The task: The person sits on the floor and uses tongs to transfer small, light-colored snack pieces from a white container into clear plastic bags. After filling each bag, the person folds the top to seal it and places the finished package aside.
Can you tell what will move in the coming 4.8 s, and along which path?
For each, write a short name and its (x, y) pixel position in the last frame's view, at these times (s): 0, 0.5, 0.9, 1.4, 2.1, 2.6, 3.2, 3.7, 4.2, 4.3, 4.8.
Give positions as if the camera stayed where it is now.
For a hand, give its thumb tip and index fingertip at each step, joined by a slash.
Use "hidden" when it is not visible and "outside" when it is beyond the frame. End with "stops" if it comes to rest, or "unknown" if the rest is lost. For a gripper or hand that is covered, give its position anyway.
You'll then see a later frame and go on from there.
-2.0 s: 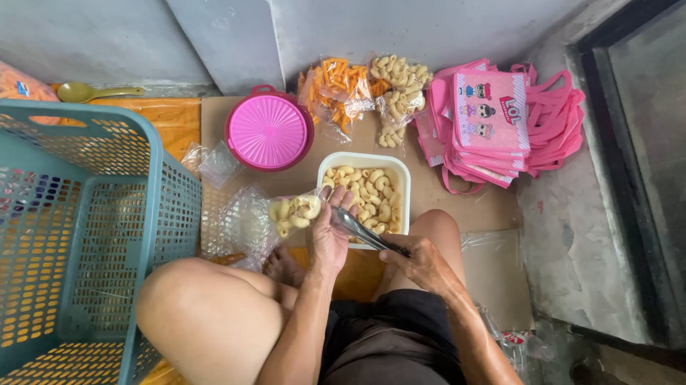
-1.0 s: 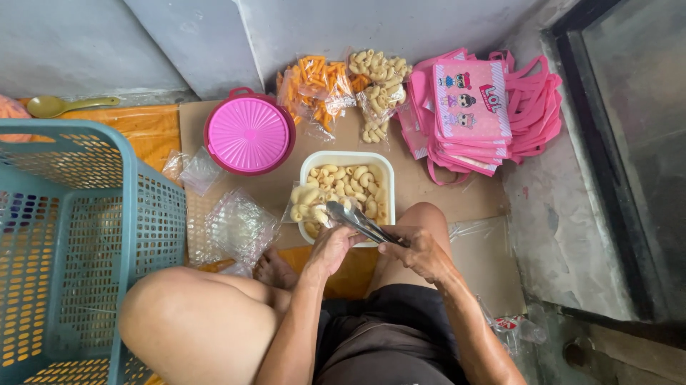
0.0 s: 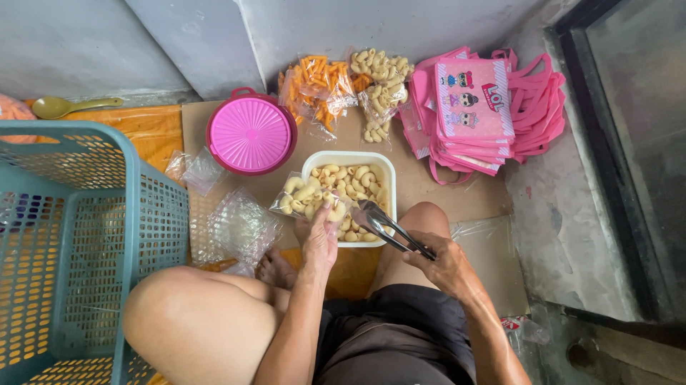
metal tongs: (394, 231) (388, 239) (386, 235) (368, 232) (396, 205) (357, 177) (358, 193) (362, 199) (355, 208) (359, 208) (363, 206)
clear bag of macaroni snacks: (309, 201) (308, 201) (313, 200) (312, 200) (285, 199) (279, 203) (277, 206) (278, 206) (278, 207) (275, 207) (273, 208)
left hand: (331, 201)/(315, 193) (334, 197)/(306, 186) (336, 202)/(317, 194) (315, 201)/(327, 198) (290, 196)/(293, 191) (280, 198)/(288, 193) (276, 199)/(282, 197) (270, 199)/(279, 196) (272, 200)/(279, 196) (269, 199)/(276, 195) (266, 201)/(273, 196)
right hand: (400, 257)/(404, 233) (395, 258)/(400, 237) (393, 257)/(396, 234) (374, 253)/(376, 229) (406, 229)/(410, 207) (372, 192)/(370, 180) (379, 204)/(373, 193) (387, 218)/(381, 200) (376, 232)/(373, 208) (383, 229)/(379, 209) (386, 220)/(379, 213)

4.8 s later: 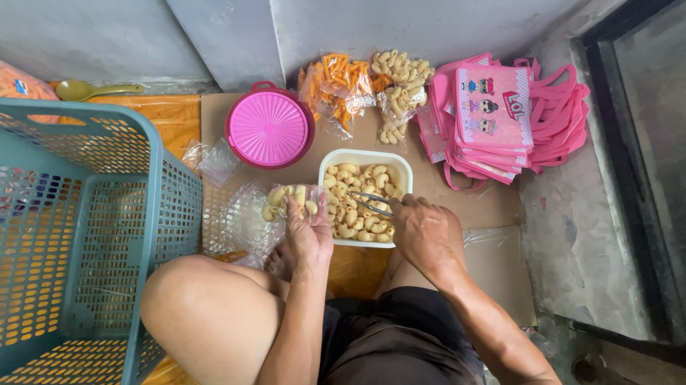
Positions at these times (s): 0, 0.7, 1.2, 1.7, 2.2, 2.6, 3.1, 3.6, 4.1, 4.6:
metal tongs: (379, 205) (377, 204) (368, 226) (369, 224) (370, 223) (376, 219) (381, 220) (377, 230) (379, 230) (374, 218)
clear bag of macaroni snacks: (290, 202) (291, 201) (302, 201) (304, 200) (307, 197) (311, 195) (312, 195) (312, 198) (305, 201) (312, 199)
left hand: (285, 195)/(291, 190) (286, 194)/(290, 190) (296, 195)/(309, 190) (306, 192)/(314, 187) (316, 192)/(320, 186) (326, 197)/(320, 185) (324, 194)/(317, 186) (330, 202)/(319, 197) (324, 197)/(315, 192) (331, 197)/(327, 195)
right hand: (402, 221)/(395, 214) (386, 217)/(393, 213) (384, 250)/(382, 227) (386, 244)/(381, 222) (391, 246)/(383, 221) (398, 246)/(391, 216) (399, 248)/(400, 215) (397, 257)/(392, 226) (397, 259)/(395, 229) (388, 242)/(389, 218)

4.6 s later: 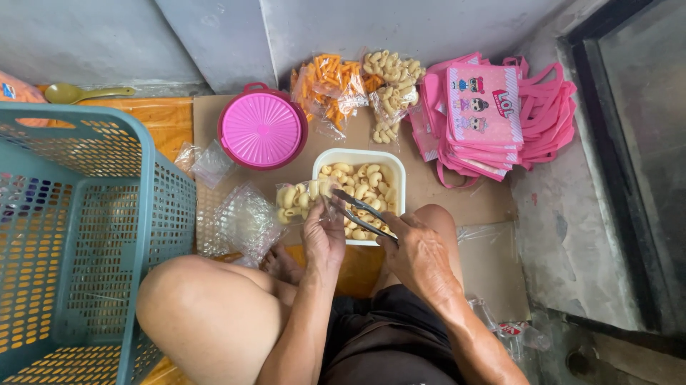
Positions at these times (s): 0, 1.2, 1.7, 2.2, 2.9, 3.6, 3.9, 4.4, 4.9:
metal tongs: (367, 216) (367, 203) (363, 186) (362, 201) (412, 198) stops
clear bag of macaroni snacks: (304, 199) (291, 202) (276, 202) (287, 202) (344, 197) (395, 203) (431, 242) (401, 245) (406, 257)
left hand: (323, 197)/(319, 195) (316, 199)/(311, 195) (300, 195)/(297, 193) (312, 196)/(308, 193) (351, 198)/(349, 188) (366, 208)/(376, 187) (404, 232)/(412, 202) (404, 221)/(387, 211) (408, 229)/(386, 210)
right hand: (381, 239)/(381, 215) (381, 227)/(385, 203) (384, 199)/(381, 194) (353, 225)/(372, 191) (368, 203)/(370, 194) (437, 202)/(426, 198) (470, 216)/(464, 218) (427, 233)/(432, 215) (426, 231)/(431, 223)

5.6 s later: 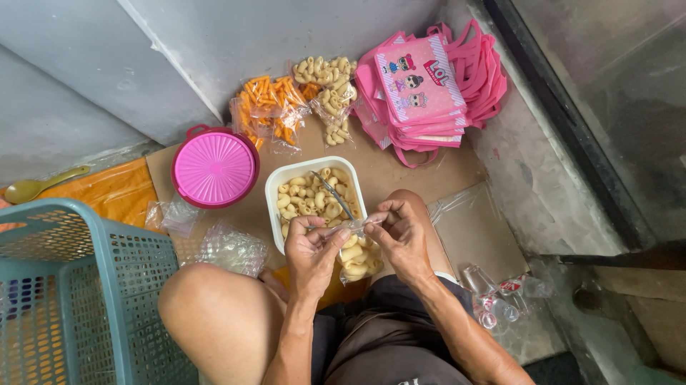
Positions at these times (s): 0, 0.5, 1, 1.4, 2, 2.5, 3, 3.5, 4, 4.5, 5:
left hand: (349, 232)/(326, 221) (351, 234)/(329, 221) (352, 240)/(331, 224) (352, 245)/(335, 229) (335, 243)/(318, 231) (346, 244)/(334, 237) (327, 236)/(313, 235) (334, 236)/(315, 233) (333, 235)/(321, 233) (327, 231)/(317, 232) (335, 235)/(318, 226)
right hand: (364, 227)/(377, 208) (361, 233)/(372, 212) (358, 239)/(366, 215) (357, 242)/(368, 217) (358, 242)/(373, 224) (352, 250)/(359, 235) (373, 223)/(390, 215) (377, 221)/(395, 217) (382, 214)/(391, 212) (352, 256)/(352, 226) (342, 243)/(342, 237)

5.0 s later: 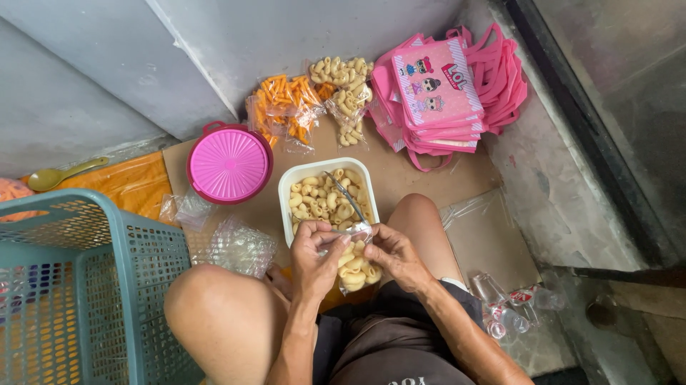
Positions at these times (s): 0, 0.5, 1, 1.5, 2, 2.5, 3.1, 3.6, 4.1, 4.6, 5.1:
clear bag of macaroni snacks: (357, 263) (363, 270) (358, 268) (356, 267) (358, 272) (354, 277) (341, 115) stops
left hand: (347, 238)/(330, 227) (351, 245)/(333, 235) (344, 244)/(322, 237) (328, 247)/(315, 245) (343, 257)/(328, 245) (323, 262)/(301, 261) (145, 308)/(136, 306) (236, 260)/(224, 255) (248, 262)/(242, 259) (263, 265)/(254, 259) (269, 255)/(263, 255)
right hand: (354, 246)/(354, 239) (361, 229)/(361, 244) (384, 229)/(355, 231) (370, 232)/(368, 242) (351, 249)/(346, 253) (346, 279)/(336, 258) (379, 172)/(386, 152) (400, 214)/(402, 208) (392, 217)/(394, 209) (388, 219)/(391, 212) (386, 220)/(391, 212)

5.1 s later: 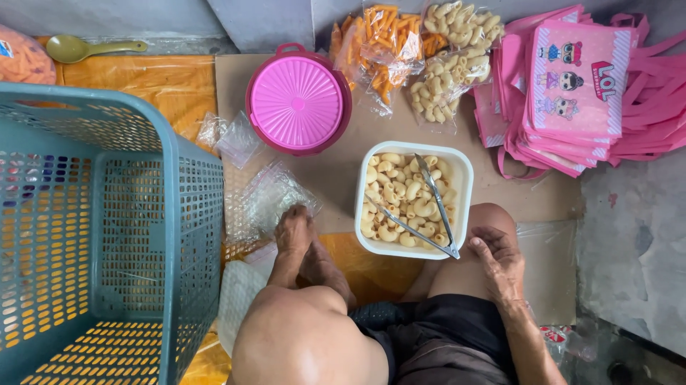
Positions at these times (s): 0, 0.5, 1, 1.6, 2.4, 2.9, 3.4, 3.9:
metal tongs: (422, 214) (422, 214) (422, 214) (431, 206) (496, 289) (456, 264) (447, 257) (449, 216)
empty clear plastic bag: hidden (282, 214) (254, 207) (318, 199) (431, 220) (431, 220) (434, 218) (486, 273)
left hand: (311, 219)/(304, 217) (294, 214)/(281, 210) (250, 206)/(255, 216) (328, 182)/(296, 155) (424, 210)/(416, 182) (427, 212)/(429, 193) (429, 214)/(431, 202) (496, 279)/(500, 245)
right hand: (475, 237)/(479, 228) (472, 237)/(478, 224) (482, 235)/(484, 226) (423, 244)/(445, 210) (515, 323)/(536, 300) (474, 295)/(486, 273) (466, 291)/(477, 267) (460, 267)/(465, 240)

